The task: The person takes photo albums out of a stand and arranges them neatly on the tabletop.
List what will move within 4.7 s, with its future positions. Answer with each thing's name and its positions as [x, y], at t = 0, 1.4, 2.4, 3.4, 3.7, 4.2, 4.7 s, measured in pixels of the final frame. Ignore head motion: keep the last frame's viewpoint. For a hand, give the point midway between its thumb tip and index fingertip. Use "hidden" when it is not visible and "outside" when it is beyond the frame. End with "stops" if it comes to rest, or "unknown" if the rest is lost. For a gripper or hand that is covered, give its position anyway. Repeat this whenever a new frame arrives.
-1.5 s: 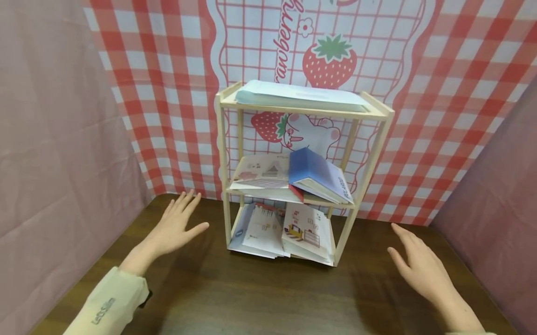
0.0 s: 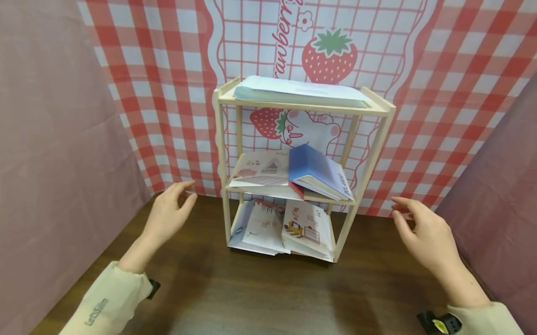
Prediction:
left hand: [201, 187] [208, 158] [216, 140] [229, 121] [234, 117] [238, 106] [245, 101]
right hand: [397, 206] [394, 174] [387, 155] [388, 132] [387, 125] [383, 118] [378, 114]

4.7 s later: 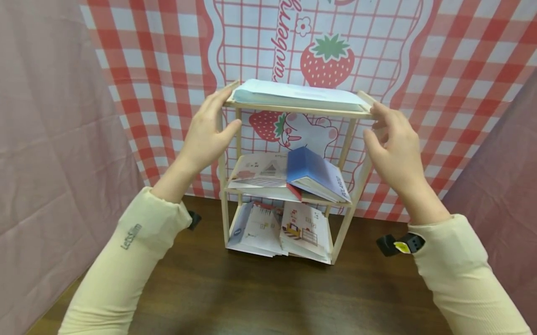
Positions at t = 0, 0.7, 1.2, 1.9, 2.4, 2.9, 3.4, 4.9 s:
right hand: [373, 117] [362, 108] [369, 105] [376, 109] [379, 110] [375, 106] [377, 107] [377, 112]

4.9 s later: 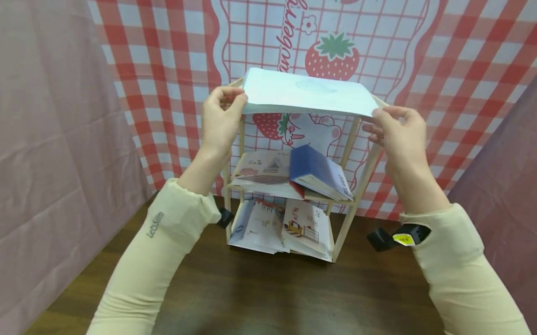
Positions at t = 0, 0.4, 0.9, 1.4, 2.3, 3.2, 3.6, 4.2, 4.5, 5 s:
light blue whale photo album: [309, 93] [309, 93] [310, 94] [310, 95] [310, 96] [309, 102] [309, 107] [313, 111] [317, 113] [326, 120]
left hand: [251, 95] [250, 96] [250, 100] [249, 105] [249, 102] [251, 108] [252, 115] [254, 117] [255, 121] [263, 126]
right hand: [382, 111] [381, 112] [374, 112] [373, 116] [371, 120] [370, 129] [365, 139] [367, 143] [369, 146] [378, 153]

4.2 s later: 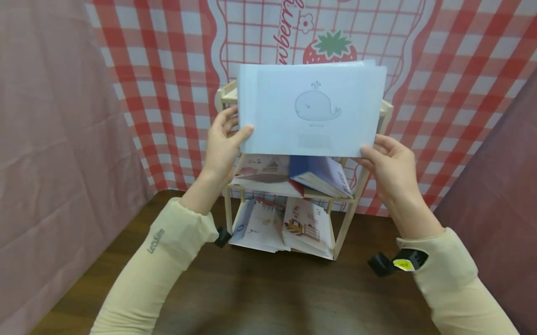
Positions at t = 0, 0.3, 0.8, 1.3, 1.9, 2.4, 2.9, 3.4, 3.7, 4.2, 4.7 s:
light blue whale photo album: [310, 110] [313, 112] [323, 118] [334, 125] [342, 136] [347, 145] [355, 154] [363, 160] [366, 163] [374, 172] [379, 179]
left hand: [251, 117] [252, 120] [260, 125] [269, 131] [277, 141] [283, 148] [291, 154] [299, 162] [302, 166] [310, 174] [317, 180]
right hand: [364, 141] [367, 143] [375, 150] [388, 158] [398, 170] [400, 178] [405, 187] [410, 194] [412, 199] [418, 207] [423, 213]

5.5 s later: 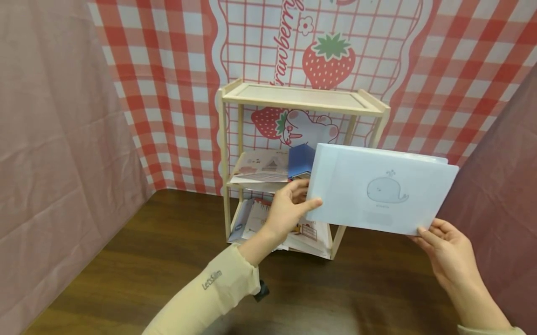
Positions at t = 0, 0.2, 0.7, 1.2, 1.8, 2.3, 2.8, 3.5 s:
light blue whale photo album: [380, 189] [379, 190] [382, 195] [382, 203] [383, 210] [383, 218] [388, 226] [388, 240]
left hand: [324, 191] [324, 192] [327, 196] [329, 202] [330, 208] [332, 215] [338, 224] [340, 234]
right hand: [421, 222] [420, 223] [422, 229] [422, 236] [423, 244] [424, 250] [429, 259] [429, 270]

